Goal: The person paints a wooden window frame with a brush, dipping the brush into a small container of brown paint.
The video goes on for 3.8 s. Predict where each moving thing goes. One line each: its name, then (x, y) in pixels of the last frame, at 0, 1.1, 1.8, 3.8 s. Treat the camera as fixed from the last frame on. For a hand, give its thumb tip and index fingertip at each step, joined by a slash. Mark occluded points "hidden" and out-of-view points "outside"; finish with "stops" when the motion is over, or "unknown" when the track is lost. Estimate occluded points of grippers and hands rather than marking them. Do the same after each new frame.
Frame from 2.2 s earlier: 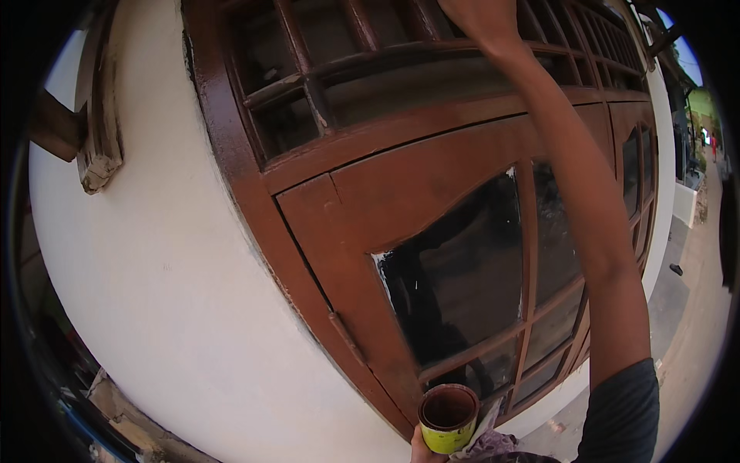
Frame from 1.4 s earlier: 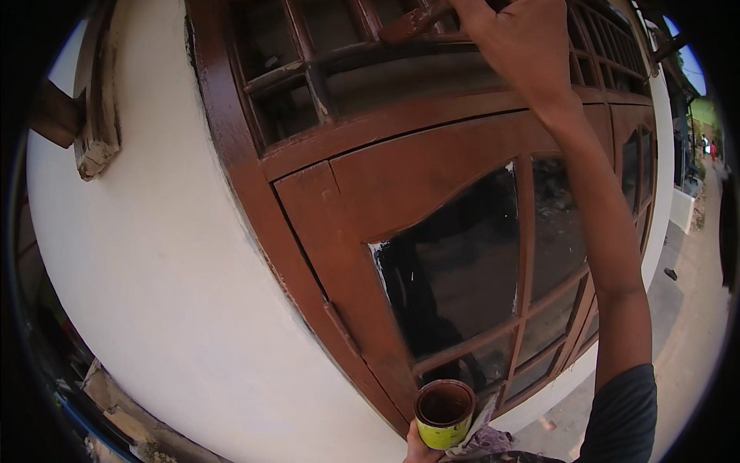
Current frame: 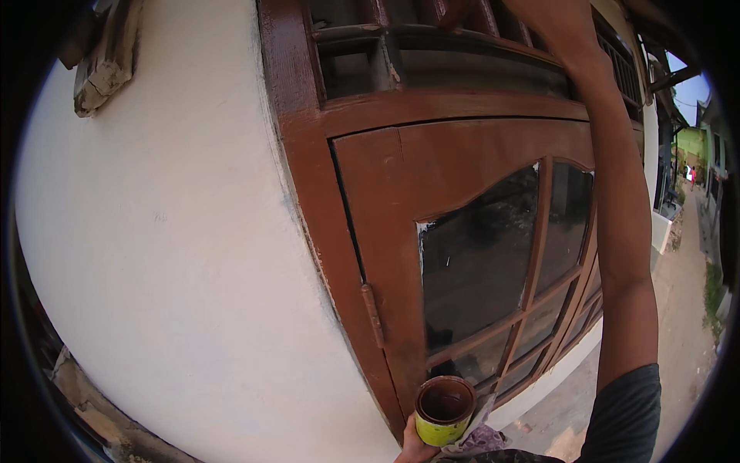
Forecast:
paintbrush with orange-tipped handle: (458, 12) hidden hidden (523, 27)
right hand: outside outside outside (531, 17)/(534, 26)

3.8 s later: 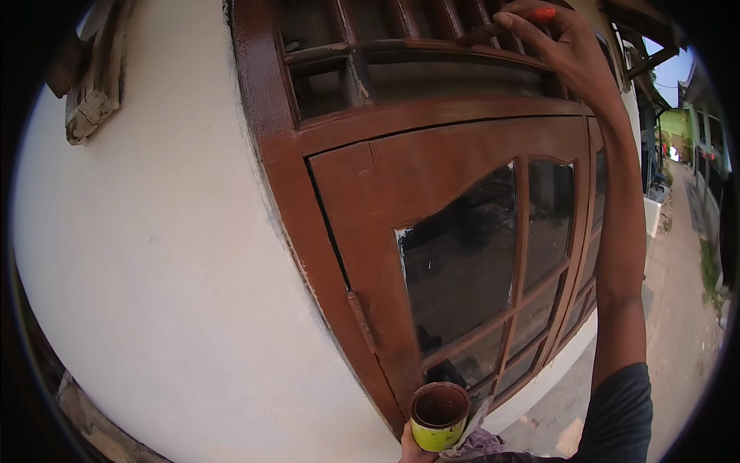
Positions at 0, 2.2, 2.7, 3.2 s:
paintbrush with orange-tipped handle: (499, 25) (509, 59) (490, 55) (471, 49)
right hand: (506, 15)/(510, 24) (518, 62)/(520, 55) (501, 51)/(495, 47) (490, 44)/(480, 41)

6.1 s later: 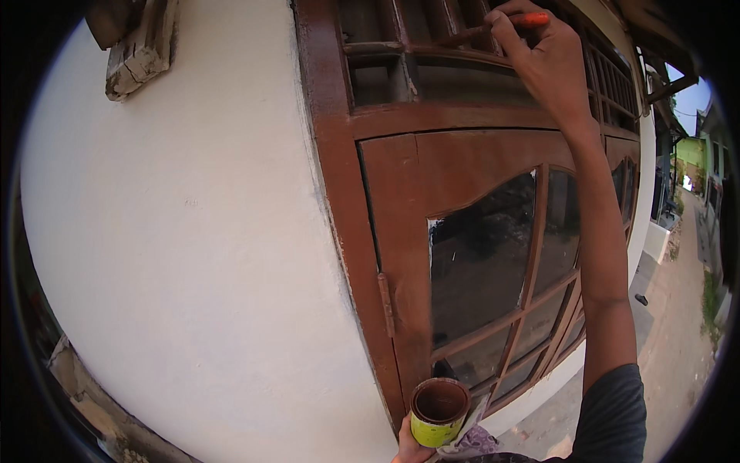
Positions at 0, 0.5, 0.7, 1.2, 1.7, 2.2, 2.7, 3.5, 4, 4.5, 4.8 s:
yellow-green can of brown paint: hidden (440, 413) (439, 412) hidden hidden hidden (441, 418) (436, 423) (448, 425) stops
paintbrush with orange-tipped handle: (483, 30) (494, 24) (472, 18) (429, 18) outside (433, 19) (485, 25) (589, 84) (625, 135) (561, 427) (553, 420)
pink and white patterned rag: hidden (475, 440) (475, 439) hidden hidden hidden (477, 444) (480, 438) (496, 437) (508, 439) (510, 443)
right hand: (494, 14)/(500, 21) (504, 7)/(510, 20) outside/(493, 2) outside outside outside outside (598, 72)/(604, 73) (652, 147)/(641, 142) (572, 428)/(569, 433) (567, 426)/(562, 428)

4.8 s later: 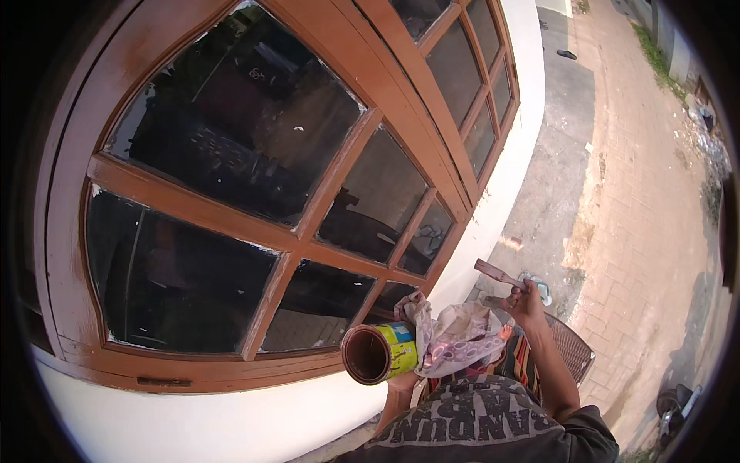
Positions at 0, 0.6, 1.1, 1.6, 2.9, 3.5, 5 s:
yellow-green can of brown paint: (379, 353) (376, 372) (418, 359) (459, 321) (462, 314) (474, 307) (462, 270)
paintbrush with orange-tipped handle: (505, 278) (550, 278) (529, 282) (470, 336) (462, 326) (481, 309) (475, 270)
pink and white patterned rag: (457, 337) (450, 352) (467, 340) (471, 278) (473, 275) (510, 323) (487, 313)
left hand: (376, 353)/(393, 333) (377, 366)/(395, 345) (403, 343)/(421, 326) (426, 305)/(463, 290) (431, 305)/(461, 287) (433, 300)/(462, 283) (422, 257)/(455, 245)
right hand: (528, 280)/(523, 285) (575, 277)/(568, 287) (566, 250)/(547, 266) (467, 347)/(462, 334) (458, 337)/(460, 327) (498, 318)/(482, 307) (494, 292)/(480, 277)

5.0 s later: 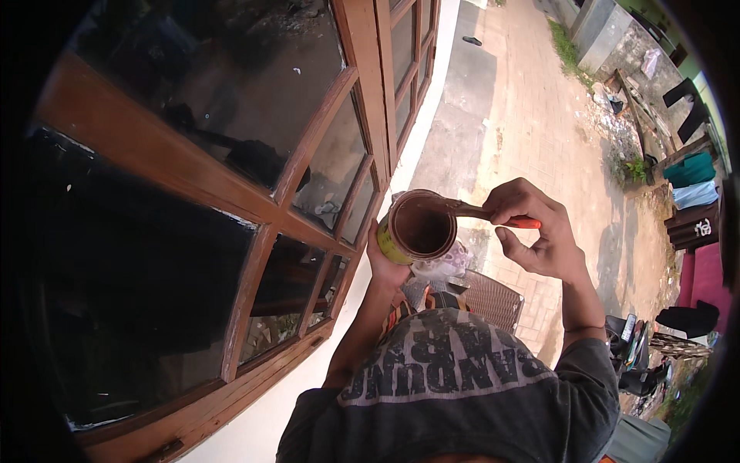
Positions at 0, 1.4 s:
yellow-green can of brown paint: (416, 227) (380, 220)
paintbrush with orange-tipped handle: (483, 213) (457, 214)
pink and white patterned rag: (447, 264) (425, 257)
left hand: (373, 219)/(405, 204) (348, 227)/(369, 204)
right hand: (499, 231)/(496, 217) (488, 212)/(485, 205)

